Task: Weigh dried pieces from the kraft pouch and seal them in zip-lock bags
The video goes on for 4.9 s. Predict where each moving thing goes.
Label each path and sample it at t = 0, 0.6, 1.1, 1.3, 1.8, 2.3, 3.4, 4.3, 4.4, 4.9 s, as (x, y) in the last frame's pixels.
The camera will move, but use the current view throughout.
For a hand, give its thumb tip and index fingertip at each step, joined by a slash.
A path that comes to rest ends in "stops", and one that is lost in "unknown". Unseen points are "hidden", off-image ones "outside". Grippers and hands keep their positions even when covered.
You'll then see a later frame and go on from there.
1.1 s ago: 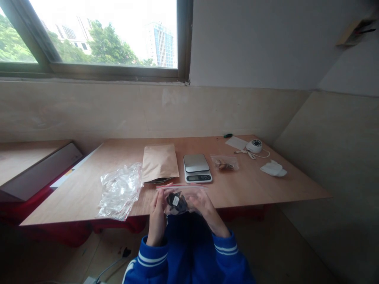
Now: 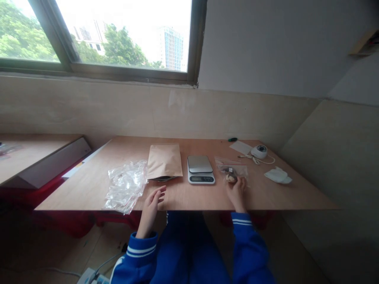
brown kraft pouch: (165, 161) (165, 160) (171, 161) stops
handful of dried pieces: hidden hidden hidden hidden hidden (183, 177) (208, 163) (204, 164) stops
left hand: (162, 189)/(166, 187) (160, 173)/(165, 170) (169, 168)/(170, 166) (171, 171)/(173, 169) (173, 172)/(173, 171) (174, 167)/(173, 165) (172, 166)/(170, 165) (171, 169)/(169, 167) stops
right hand: (227, 179)/(236, 176) (190, 195)/(185, 187) (179, 183)/(172, 183) (175, 177)/(171, 175) (174, 177)/(171, 174) (181, 181)/(178, 175) (210, 167)/(211, 163) (206, 168)/(204, 162) (206, 167)/(204, 162) (210, 171)/(207, 163)

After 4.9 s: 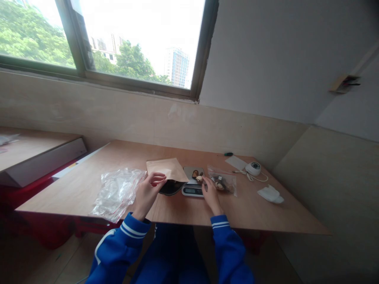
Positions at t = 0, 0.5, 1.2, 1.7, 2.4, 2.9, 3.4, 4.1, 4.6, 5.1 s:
handful of dried pieces: hidden hidden hidden hidden (180, 184) (189, 178) stops
left hand: (166, 179)/(164, 177) (169, 178)/(166, 176) (168, 181)/(165, 184) (169, 182)/(166, 185) (160, 174)/(159, 177) (156, 174)/(154, 178) (154, 176)/(153, 178) (155, 179)/(154, 182) (157, 178)/(156, 180) (157, 181)/(156, 185)
right hand: (204, 184)/(201, 176) (180, 192)/(169, 188) (172, 186)/(168, 186) (173, 187)/(168, 183) (186, 187)/(185, 183) (191, 178)/(190, 177) (192, 182)/(188, 177) (190, 166)/(188, 165) (166, 191)/(155, 188) (158, 188)/(156, 184)

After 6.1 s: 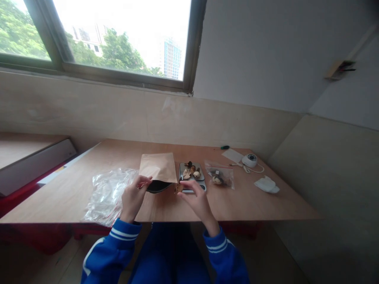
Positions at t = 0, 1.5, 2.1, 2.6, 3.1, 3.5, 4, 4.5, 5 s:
clear zip-lock bag with red strip: hidden hidden hidden hidden (114, 187) (117, 190) (133, 177) (174, 185) (175, 185)
dark dried piece: hidden (189, 164) (189, 164) (189, 164) (191, 160) (210, 181) (212, 185) (215, 190) (215, 190)
left hand: (149, 182)/(149, 183) (153, 189)/(153, 190) (151, 189)/(152, 189) (130, 191)/(132, 185) (126, 194)/(124, 189) (119, 193)/(121, 189) (132, 186)/(136, 178) (169, 208)/(174, 193) (165, 194)/(166, 184)
right hand: (180, 193)/(181, 183) (212, 175)/(206, 176) (211, 177)/(206, 178) (205, 171)/(200, 170) (189, 163)/(188, 161) (208, 183)/(207, 177) (204, 195)/(201, 187) (177, 194)/(175, 191) (186, 190)/(186, 192)

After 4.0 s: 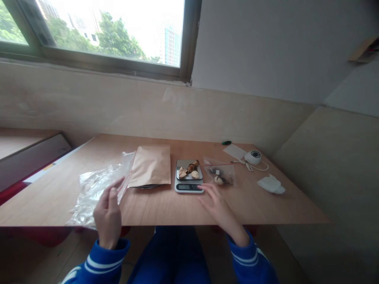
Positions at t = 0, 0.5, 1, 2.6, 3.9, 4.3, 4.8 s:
clear zip-lock bag with red strip: (118, 180) (164, 189) (167, 188) hidden (164, 185) stops
left hand: (116, 190)/(123, 180) (159, 215)/(164, 198) (155, 198)/(155, 187) unknown
right hand: (200, 199)/(197, 189) (167, 201)/(165, 196) (179, 194)/(180, 195) (179, 172)/(177, 164) (185, 165)/(182, 160) (188, 169)/(188, 164) (189, 164)/(188, 162)

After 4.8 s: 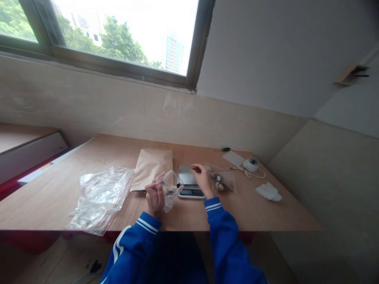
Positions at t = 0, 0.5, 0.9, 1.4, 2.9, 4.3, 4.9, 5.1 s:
clear zip-lock bag with red strip: (169, 189) (167, 190) (163, 190) (165, 197) (169, 215) (194, 228) (190, 222) (191, 222)
left hand: (160, 186)/(158, 187) (158, 184)/(156, 185) (152, 186)/(151, 188) (154, 201)/(153, 190) (146, 209)/(144, 208) (174, 207)/(174, 207) (168, 209)/(166, 209) (167, 210)/(164, 211)
right hand: (192, 169)/(191, 166) (171, 179)/(168, 173) (181, 180)/(177, 173) (171, 206)/(180, 182) (187, 207)/(179, 202) (218, 212)/(211, 211) (218, 212)/(214, 208) (218, 213)/(216, 210)

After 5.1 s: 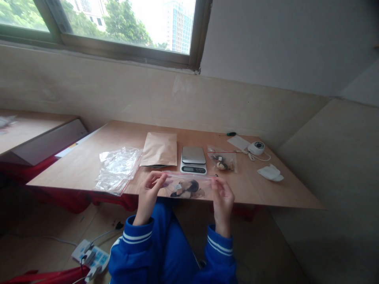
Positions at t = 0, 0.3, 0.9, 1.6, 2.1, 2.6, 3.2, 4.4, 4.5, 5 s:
left hand: (167, 176)/(165, 178) (166, 178)/(165, 177) (167, 175)/(168, 174) (168, 178)/(167, 177) (171, 181)/(173, 178) (173, 182)/(172, 183) (171, 181)/(170, 181) stops
right hand: (212, 181)/(211, 181) (213, 181)/(212, 181) (205, 177)/(203, 174) (206, 180)/(205, 181) (203, 179)/(202, 174) (199, 180)/(197, 179) (198, 180)/(195, 181) stops

